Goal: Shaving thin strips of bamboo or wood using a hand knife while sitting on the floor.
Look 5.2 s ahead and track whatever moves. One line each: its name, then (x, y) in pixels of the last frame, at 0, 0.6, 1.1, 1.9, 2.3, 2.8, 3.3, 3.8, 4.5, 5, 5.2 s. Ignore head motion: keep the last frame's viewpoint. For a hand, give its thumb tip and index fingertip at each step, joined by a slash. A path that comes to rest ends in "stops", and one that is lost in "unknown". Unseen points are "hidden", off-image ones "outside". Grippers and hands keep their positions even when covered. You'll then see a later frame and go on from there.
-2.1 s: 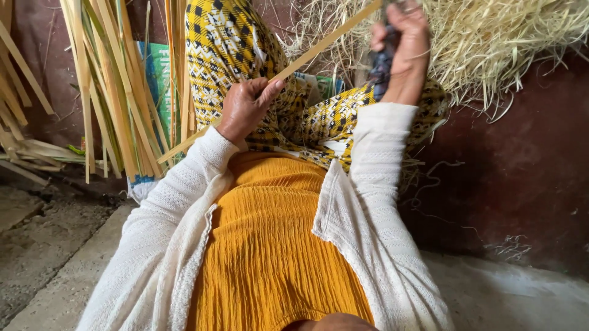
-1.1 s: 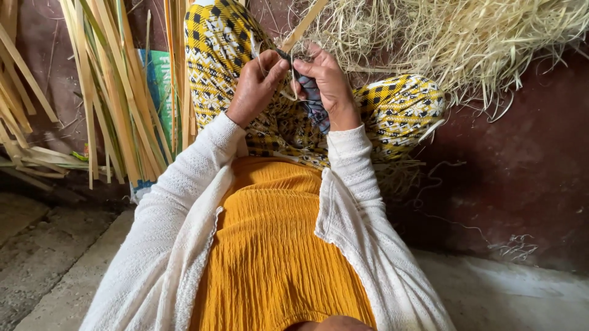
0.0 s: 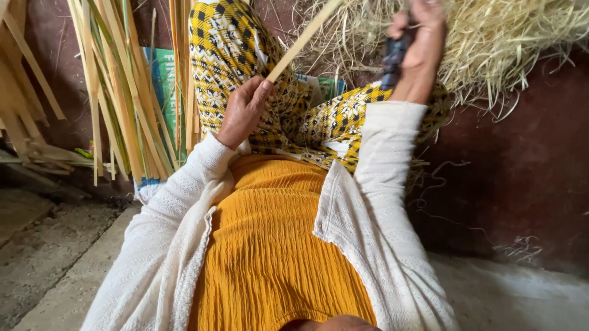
thin bamboo strip: (293, 52) (300, 43) (295, 56) (287, 59) (291, 54) (289, 65) (258, 68) (265, 73) (300, 30) (305, 34) (306, 33)
knife with cloth-wrapped handle: (396, 51) (315, 91) (344, 68) (357, 72) (309, 97) (333, 71) (378, 54) (338, 76) (310, 85) (315, 86) (316, 86)
left hand: (269, 85)/(274, 96) (282, 71)/(287, 77) (275, 87)/(281, 91) (268, 78)/(278, 97) (269, 74)/(277, 92) (267, 84)/(272, 105) (234, 81)/(237, 84) (280, 54)/(286, 20) (286, 54)/(295, 55) (295, 59)/(294, 66) (296, 60)/(296, 66)
right hand: (412, 5)/outside (303, 64)/(296, 45) (339, 31)/(340, 19) (355, 32)/outside (295, 72)/(289, 50) (323, 41)/(322, 31) (391, 8)/outside (333, 38)/(323, 6) (298, 55)/(294, 22) (302, 56)/(298, 28) (304, 55)/(298, 32)

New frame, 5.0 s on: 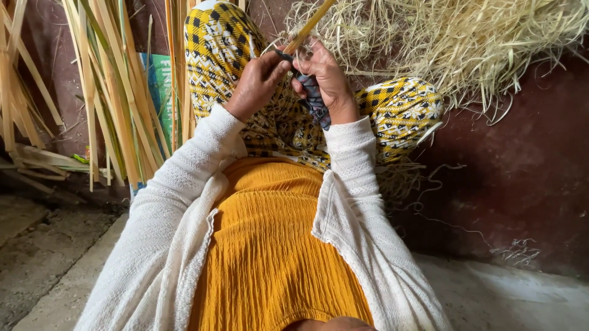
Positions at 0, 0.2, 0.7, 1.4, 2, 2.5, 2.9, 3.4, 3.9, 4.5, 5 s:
thin bamboo strip: (300, 38) (301, 37) (301, 36) (298, 35) (293, 48) (292, 57) (301, 38) (297, 36) (297, 36) (294, 46) (286, 53)
knife with cloth-wrapped handle: (311, 89) (312, 89) (313, 88) (323, 72) (350, 45) (431, 19) (333, 82) (304, 93) (309, 90) (331, 67) (345, 49)
left hand: (290, 63)/(289, 70) (291, 64)/(292, 70) (291, 64)/(292, 67) (280, 68)/(282, 83) (262, 92)/(263, 107) (251, 107)/(255, 122) (278, 66)/(283, 74) (282, 69)/(285, 66) (286, 64)/(281, 72) (275, 76)/(273, 87) (261, 91)/(260, 99)
right hand: (297, 60)/(293, 32) (299, 59)/(293, 36) (300, 58)/(290, 39) (312, 42)/(305, 21) (345, 6)/outside outside (326, 45)/(338, 5) (294, 66)/(297, 35) (295, 60)/(289, 46) (323, 36)/(324, 27) (339, 7)/outside

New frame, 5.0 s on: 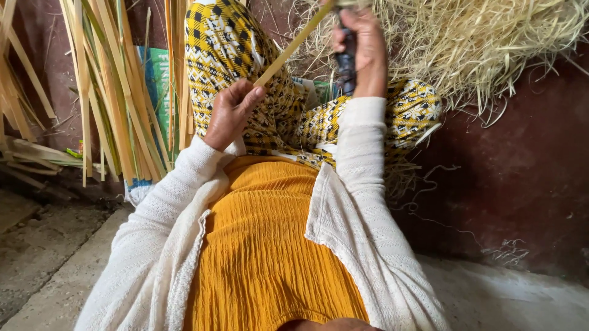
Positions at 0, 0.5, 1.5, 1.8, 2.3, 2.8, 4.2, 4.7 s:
thin bamboo strip: (287, 53) (296, 56) (307, 46) (311, 47) (302, 58) (302, 62) (309, 48) (311, 47)
knife with cloth-wrapped handle: (346, 52) (397, 29) (307, 102) (311, 99) (337, 78) (388, 50) (307, 104) (311, 101)
left hand: (261, 91)/(260, 100) (254, 102)/(251, 112) (285, 74)/(283, 86) (286, 75)/(279, 90) (269, 90)/(265, 110) (256, 103)/(251, 122) (287, 83)/(292, 81) (291, 84)/(290, 89)
right hand: (341, 10)/outside outside (294, 75)/(289, 55) (298, 75)/(292, 57) (329, 48)/(322, 31) (386, 9)/(385, 4) (294, 82)/(291, 49) (300, 78)/(294, 56)

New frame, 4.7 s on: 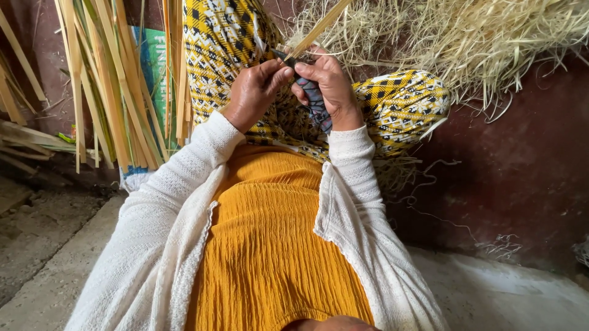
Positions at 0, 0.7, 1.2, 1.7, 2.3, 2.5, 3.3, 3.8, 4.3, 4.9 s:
thin bamboo strip: (313, 34) (304, 47) (301, 49) (297, 45) (308, 21) (309, 20) (296, 38) (304, 43) (305, 33) (326, 36)
knife with cloth-wrapped handle: (311, 92) (347, 61) (379, 39) (344, 63) (306, 90) (309, 86) (336, 50) (393, 22) (395, 63) (325, 88)
left hand: (290, 73)/(289, 78) (274, 85)/(265, 104) (263, 95)/(259, 113) (260, 89)/(253, 111) (280, 61)/(287, 68) (284, 61)/(286, 71) (262, 86)/(263, 100) (254, 101)/(254, 113) (267, 83)/(273, 82) (281, 80)/(281, 81)
right hand: (300, 67)/(294, 43) (338, 31)/(334, 7) outside unknown

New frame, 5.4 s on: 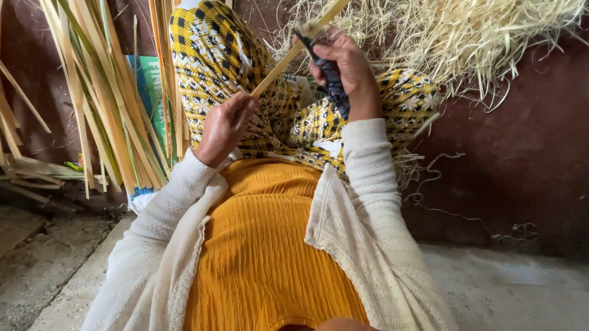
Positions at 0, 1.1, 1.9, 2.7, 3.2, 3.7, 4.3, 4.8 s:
thin bamboo strip: (293, 53) (271, 62) (288, 59) (290, 64) (257, 66) hidden hidden hidden
thin bamboo strip: hidden hidden hidden hidden hidden hidden (247, 55) (259, 74)
knife with cloth-wrapped handle: (329, 74) (415, 35) (326, 75) (337, 67) (409, 39) (339, 70) (330, 64) (349, 58)
left hand: (255, 105)/(257, 103) (223, 127)/(231, 124) (253, 102)/(270, 114) (246, 118)/(260, 128) (218, 123)/(243, 132) outside (219, 45)/(253, 48) (251, 90)/(249, 60)
right hand: (316, 49)/(309, 29) outside (317, 51)/(315, 20) (328, 38)/(325, 15) outside (332, 36)/(331, 5) (327, 32)/(332, 21) (346, 21)/outside

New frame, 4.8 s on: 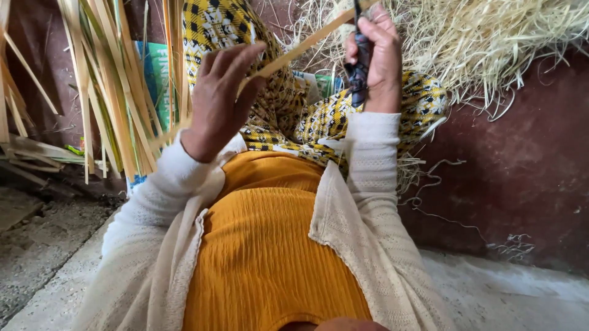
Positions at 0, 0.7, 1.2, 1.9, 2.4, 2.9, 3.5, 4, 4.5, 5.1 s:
thin bamboo strip: (271, 67) (307, 40) (296, 57) (295, 50) (301, 34) (303, 36) (304, 32) (304, 32) (301, 33) (286, 48)
knife with cloth-wrapped handle: (361, 57) (311, 93) (335, 74) (317, 81) (308, 89) (312, 91) (312, 83) (309, 88) (310, 84) (331, 62)
left hand: (263, 82)/(263, 52) (275, 74)/(277, 76) (263, 93)/(267, 95) (266, 82)/(269, 59) (286, 69)/(285, 75) (290, 68)/(287, 75) (292, 64)/(282, 78) (289, 65)/(285, 74) (289, 62)/(284, 77) (267, 77)/(270, 91)
right hand: (361, 19)/outside (297, 71)/(290, 54) (324, 46)/(323, 27) (304, 56)/(300, 40) (295, 64)/(293, 38) (298, 64)/(297, 42) (303, 56)/(303, 37) (298, 60)/(309, 31) (300, 57)/(304, 34) (324, 31)/(324, 14)

